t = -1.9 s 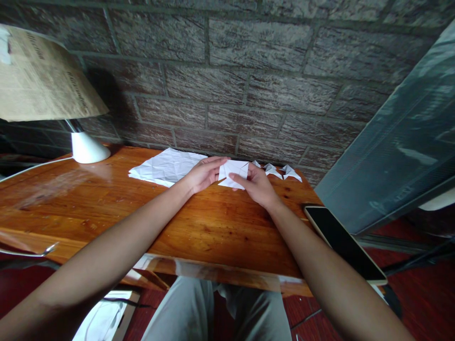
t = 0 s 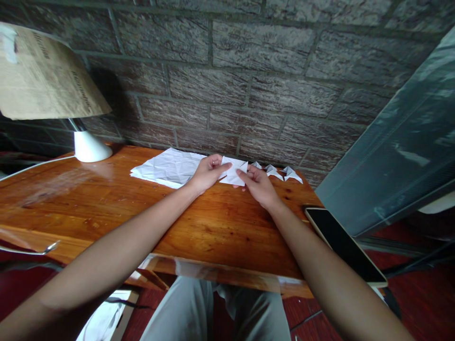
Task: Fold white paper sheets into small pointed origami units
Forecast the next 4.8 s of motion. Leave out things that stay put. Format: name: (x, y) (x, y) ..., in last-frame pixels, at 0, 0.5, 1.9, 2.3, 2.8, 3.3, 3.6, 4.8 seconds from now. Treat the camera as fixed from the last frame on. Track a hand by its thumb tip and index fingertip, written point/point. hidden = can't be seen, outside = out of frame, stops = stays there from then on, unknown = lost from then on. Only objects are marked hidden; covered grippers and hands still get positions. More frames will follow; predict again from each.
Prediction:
folded white paper square: (234, 171) (235, 170) (237, 168) (237, 166) (239, 165) (236, 168) (233, 169) (242, 164)
left hand: (236, 163)/(226, 166) (237, 163)/(228, 165) (240, 174)/(239, 166) (240, 172)/(238, 166) (236, 161)/(236, 164) (236, 163)/(233, 167) (237, 163)/(230, 170) (239, 168)/(236, 163)
right hand: (235, 170)/(233, 168) (236, 172)/(235, 166) (240, 166)/(239, 169) (239, 168)/(239, 171) (243, 164)/(243, 173) (240, 167)/(243, 179) (236, 169)/(239, 176) (240, 167)/(243, 169)

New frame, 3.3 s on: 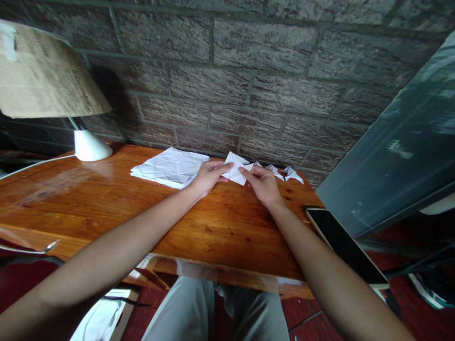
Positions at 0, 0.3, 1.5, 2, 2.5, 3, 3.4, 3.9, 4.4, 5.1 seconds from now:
folded white paper square: (237, 168) (234, 168) (242, 163) (240, 166) (236, 172) (236, 174) stops
right hand: (240, 167)/(243, 178) (237, 169)/(240, 176) (240, 167)/(243, 169) (237, 169)/(242, 173) (232, 177)/(237, 171) (232, 176)/(233, 173) (231, 179)/(232, 172) (231, 178)/(233, 177) stops

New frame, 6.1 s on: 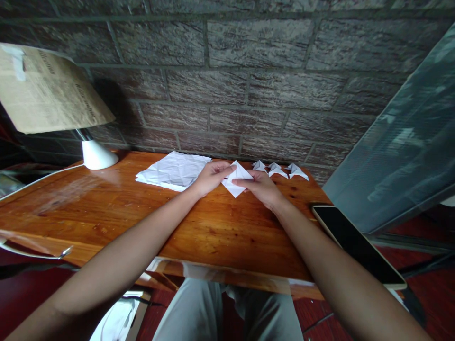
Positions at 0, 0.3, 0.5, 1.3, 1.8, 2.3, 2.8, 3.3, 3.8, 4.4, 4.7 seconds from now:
folded white paper square: (236, 179) (235, 175) (235, 175) (239, 173) (240, 170) (239, 168) (239, 169) (237, 172) (238, 182) (239, 186) (239, 186)
left hand: (238, 167)/(234, 176) (235, 165)/(232, 172) (232, 164)/(231, 170) (241, 176)/(239, 173) (240, 174)/(238, 167) (241, 172)/(236, 166) (241, 176)/(237, 166) (237, 166)/(237, 168) (244, 177)/(239, 180) (245, 181)/(241, 182) (244, 182)/(241, 183)
right hand: (232, 181)/(233, 181) (234, 178)/(233, 177) (236, 176)/(234, 176) (239, 172)/(239, 176) (241, 170)/(240, 172) (240, 172)/(239, 171) (239, 174)/(240, 171) (236, 179)/(237, 174) (247, 165)/(245, 169) (245, 171)/(244, 172) (244, 172)/(244, 174)

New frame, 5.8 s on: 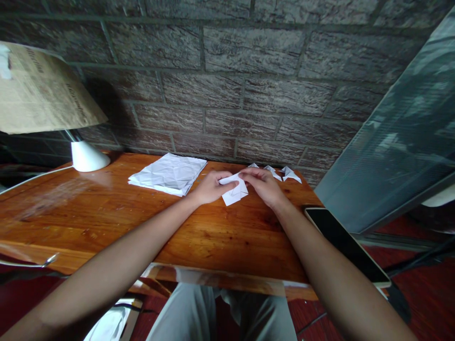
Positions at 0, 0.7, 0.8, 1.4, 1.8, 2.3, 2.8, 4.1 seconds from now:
folded white paper square: (233, 189) (234, 189) (234, 187) (235, 188) (235, 189) (236, 187) (238, 183) (230, 170)
left hand: (240, 184)/(236, 188) (241, 183)/(235, 187) (240, 183)/(235, 186) (242, 184)/(234, 188) (241, 183)/(236, 186) (241, 187)/(236, 186) (240, 185)/(236, 167) (232, 167)/(231, 164)

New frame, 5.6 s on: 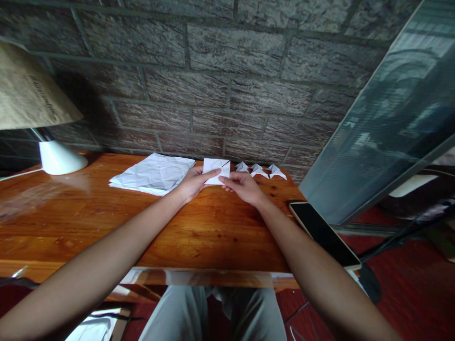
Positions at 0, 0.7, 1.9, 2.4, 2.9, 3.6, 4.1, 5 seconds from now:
folded white paper square: (217, 171) (217, 169) (214, 164) (217, 160) (218, 161) (225, 167) (223, 171) (221, 172)
left hand: (221, 171)/(222, 170) (221, 169)/(221, 172) (222, 171)/(217, 174) (222, 171)/(217, 172) (221, 171)/(213, 176) (226, 174)/(223, 177) (224, 173)/(223, 173) (223, 173)/(221, 171)
right hand: (219, 180)/(223, 187) (218, 178)/(219, 186) (217, 178)/(218, 187) (219, 176)/(219, 181) (218, 177)/(219, 181) (227, 169)/(225, 169) (224, 172)/(222, 171) (224, 170)/(224, 174)

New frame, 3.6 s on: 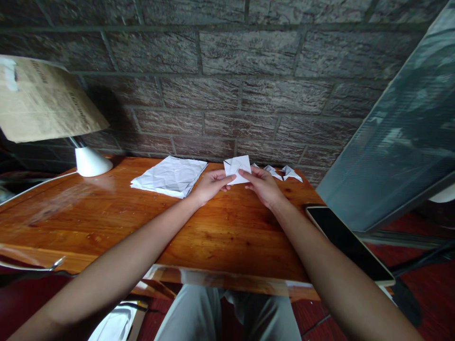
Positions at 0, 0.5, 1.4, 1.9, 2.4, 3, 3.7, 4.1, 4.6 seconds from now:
folded white paper square: (237, 170) (235, 173) (233, 174) (232, 178) (232, 178) (231, 179) (231, 179) (232, 182) (238, 179)
right hand: (239, 172)/(237, 171) (236, 175)/(234, 174) (236, 173)/(236, 176) (235, 176)/(235, 179) (235, 176)/(235, 178) (234, 176)/(235, 181) (235, 175)/(235, 181) (236, 174)/(236, 180) (239, 170)/(242, 178)

